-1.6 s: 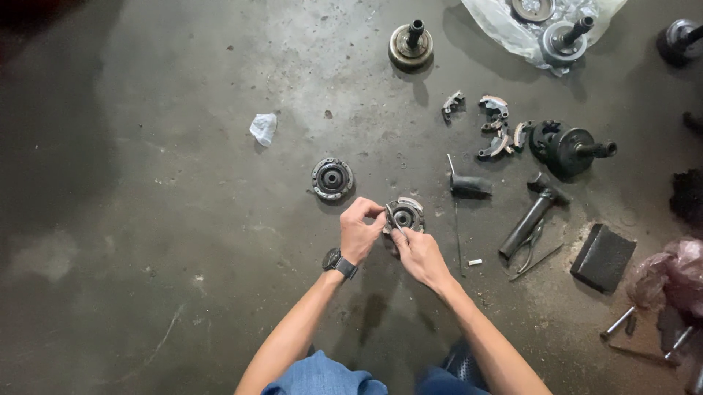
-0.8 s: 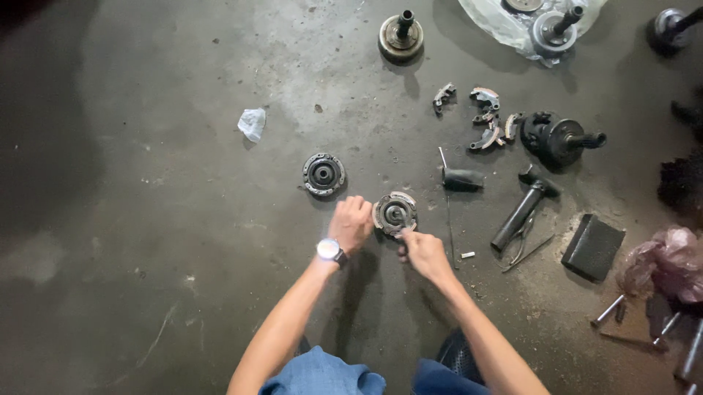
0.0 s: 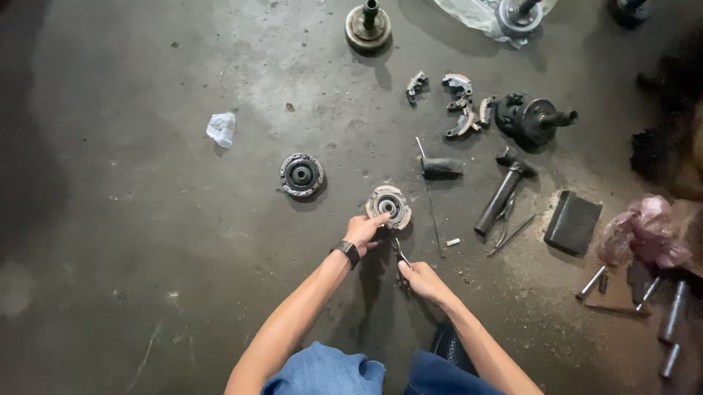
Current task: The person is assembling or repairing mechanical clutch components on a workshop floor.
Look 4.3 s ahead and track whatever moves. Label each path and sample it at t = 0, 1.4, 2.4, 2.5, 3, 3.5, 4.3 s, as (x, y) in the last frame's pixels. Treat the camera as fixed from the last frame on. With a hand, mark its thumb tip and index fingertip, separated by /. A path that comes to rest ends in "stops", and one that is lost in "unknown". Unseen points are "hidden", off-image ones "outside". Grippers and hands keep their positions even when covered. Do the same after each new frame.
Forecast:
left hand: (386, 215)/(381, 218) (343, 224)/(340, 224) (343, 213)/(341, 210) (343, 210)/(343, 209) (355, 214)/(357, 217) (361, 217)/(361, 220) (386, 224)/(383, 220)
right hand: (400, 262)/(402, 282) (398, 251)/(403, 258) stops

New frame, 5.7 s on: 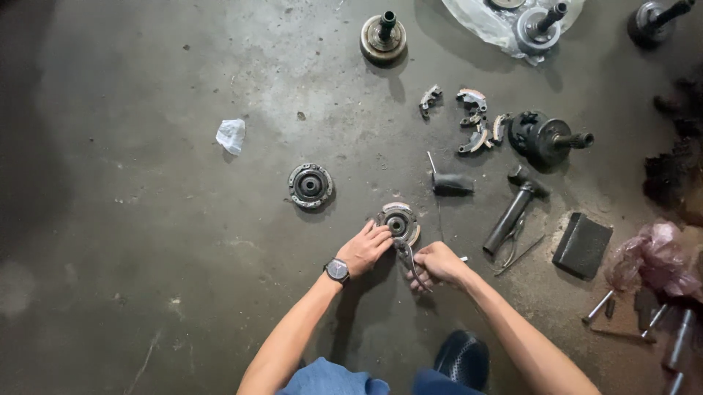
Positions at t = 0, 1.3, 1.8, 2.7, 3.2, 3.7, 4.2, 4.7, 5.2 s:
metal pliers: (410, 262) (412, 251) (416, 242) (408, 258) (391, 214) (378, 222) (380, 227) (418, 228) (440, 243)
left hand: (380, 252)/(391, 238) (386, 247)/(397, 234) (373, 240)/(385, 228) (374, 162)/(374, 157) (363, 196)/(365, 191) (366, 214)/(364, 210) (368, 222)/(365, 217) (333, 226)/(334, 225) (392, 253)/(401, 212)
right hand: (417, 254)/(412, 266) (411, 243)/(417, 259) (417, 249)/(419, 257) (400, 258)/(397, 257) (394, 224)/(391, 233) (380, 233)/(384, 241) (383, 234)/(387, 246) (414, 236)/(416, 246) (433, 250)/(426, 256)

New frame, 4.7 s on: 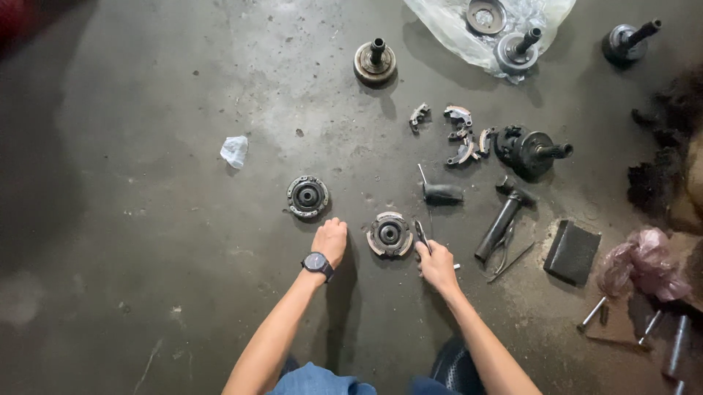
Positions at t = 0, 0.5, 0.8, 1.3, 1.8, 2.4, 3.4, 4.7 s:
metal pliers: (422, 237) (443, 253) (411, 275) (404, 268) stops
left hand: (342, 235)/(343, 234) (397, 260)/(406, 221) (387, 260)/(393, 211) (391, 255)/(394, 216) (387, 253)/(383, 211) (352, 244)/(351, 238) (349, 247)/(351, 242) (387, 254)/(388, 244)
right hand: (418, 244)/(420, 254) (436, 259)/(430, 266) (412, 283)/(414, 294) (402, 276)/(407, 285) (399, 271)/(404, 277) stops

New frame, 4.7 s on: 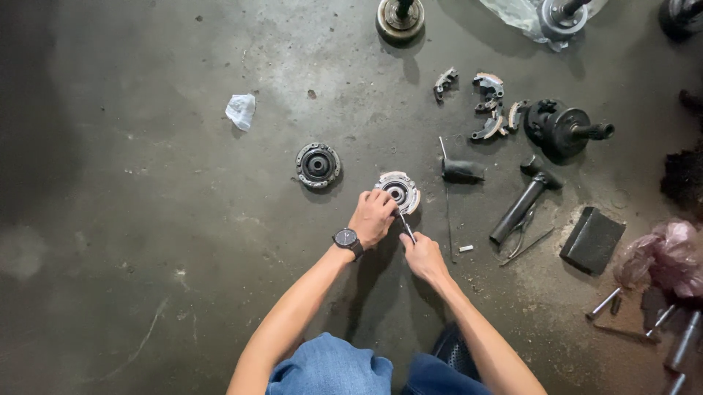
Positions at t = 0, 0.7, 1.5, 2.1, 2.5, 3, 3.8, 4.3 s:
metal pliers: (408, 228) (422, 229) (415, 219) (418, 224) (416, 221) stops
right hand: (403, 235)/(411, 245) (424, 219)/(420, 231) (416, 212)/(419, 224) (417, 216)/(416, 226) (419, 213)/(419, 223) (419, 216)/(419, 226) (421, 215)/(420, 223) (419, 215)/(424, 224)

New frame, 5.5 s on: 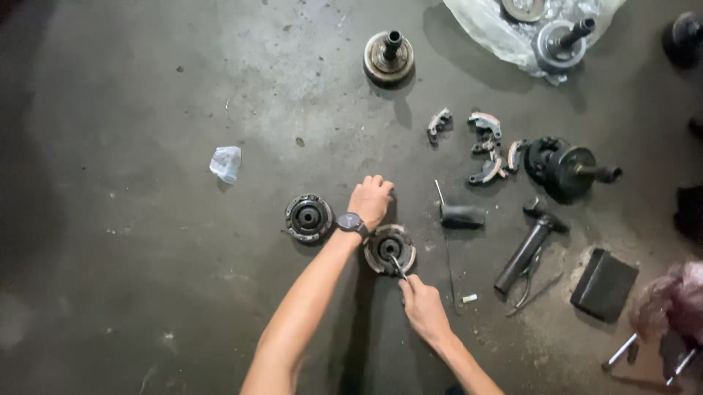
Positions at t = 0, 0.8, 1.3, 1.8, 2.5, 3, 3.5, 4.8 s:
clutch assembly with pale shoes: (390, 249) (390, 249) (390, 249) (390, 249) (390, 249) (390, 249) (380, 239) (383, 230)
metal pliers: (401, 271) (389, 230) (370, 244) (370, 244) (373, 249) (437, 257) (402, 279) (398, 265)
left hand: (389, 198)/(390, 188) (352, 216)/(353, 210) (356, 239)/(353, 235) (356, 241)/(354, 237) (352, 243)/(349, 240) (388, 259)/(362, 220) (372, 260)/(384, 212) (320, 255)/(316, 253)
right hand: (403, 283)/(407, 285) (391, 238)/(385, 244) (372, 257)/(371, 264) (372, 256)/(378, 267) (375, 257)/(378, 269) (429, 268)/(420, 273) (401, 289)/(403, 294) (393, 274)/(400, 279)

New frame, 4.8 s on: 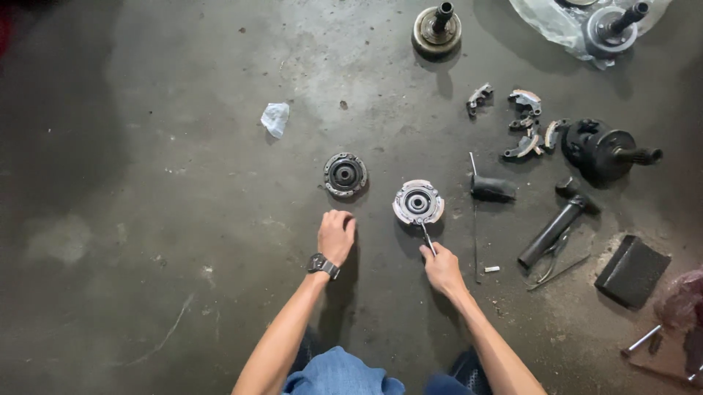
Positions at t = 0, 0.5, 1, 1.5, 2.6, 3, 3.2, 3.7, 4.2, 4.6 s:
metal pliers: (428, 240) (424, 240) (436, 236) (445, 237) (434, 239) (435, 240) (434, 239) stops
left hand: (355, 219)/(352, 217) (375, 220)/(375, 215) (374, 218)/(377, 217) (372, 220)/(371, 220) (414, 226)/(416, 189) (375, 218)/(373, 209) (371, 235)/(368, 231) (380, 239)/(384, 234) (381, 232)/(384, 229) (375, 232)/(377, 231)

